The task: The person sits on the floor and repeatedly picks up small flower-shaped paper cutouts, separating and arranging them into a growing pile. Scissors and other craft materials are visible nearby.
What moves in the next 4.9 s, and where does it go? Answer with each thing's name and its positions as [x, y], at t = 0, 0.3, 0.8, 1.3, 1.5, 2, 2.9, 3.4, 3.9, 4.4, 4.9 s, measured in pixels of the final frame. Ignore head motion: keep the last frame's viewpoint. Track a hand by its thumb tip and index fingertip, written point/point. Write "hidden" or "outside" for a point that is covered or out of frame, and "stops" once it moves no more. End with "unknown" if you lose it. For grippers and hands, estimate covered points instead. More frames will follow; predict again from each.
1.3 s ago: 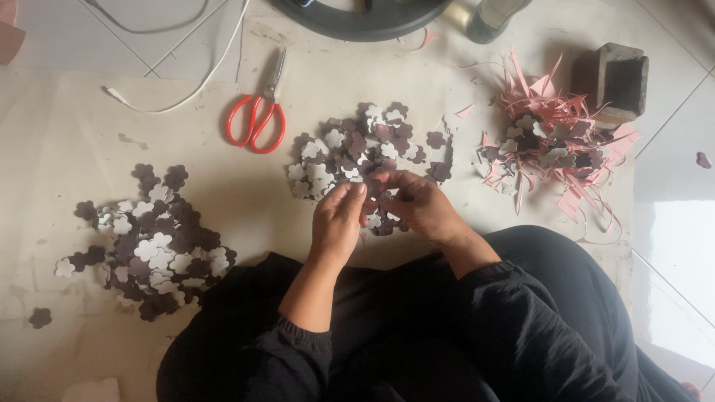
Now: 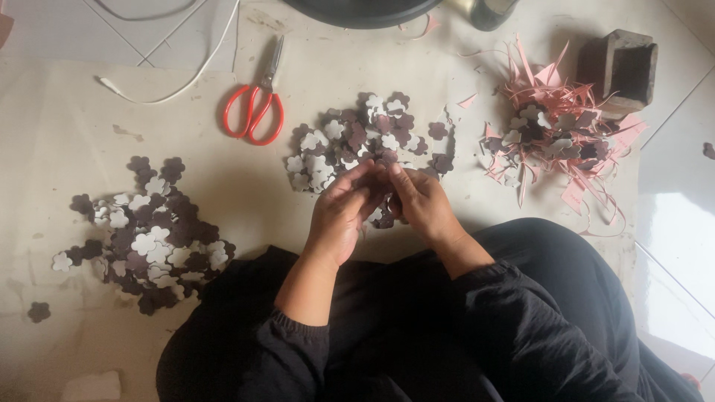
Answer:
dark brown paper flower cutout: hidden hidden hidden hidden hidden [423, 196] [382, 192] [384, 187] [380, 187] hidden hidden
left hand: [364, 190]/[373, 166] [359, 179]/[368, 172] [358, 179]/[369, 169] [342, 173]/[350, 165] [347, 173]/[345, 154] [353, 178]/[357, 170] [372, 195]/[379, 183] [381, 196]/[388, 190] [360, 188]/[378, 179] [356, 184]/[378, 176] [241, 152]/[246, 146]
right hand: [387, 176]/[379, 187] [396, 169]/[396, 174] [388, 174]/[387, 167] [395, 188]/[398, 180] [402, 224]/[406, 205] [408, 198]/[416, 193] [391, 202]/[392, 194] [400, 168]/[388, 183] [390, 180]/[388, 181] [358, 203]/[360, 190] [400, 182]/[400, 179]

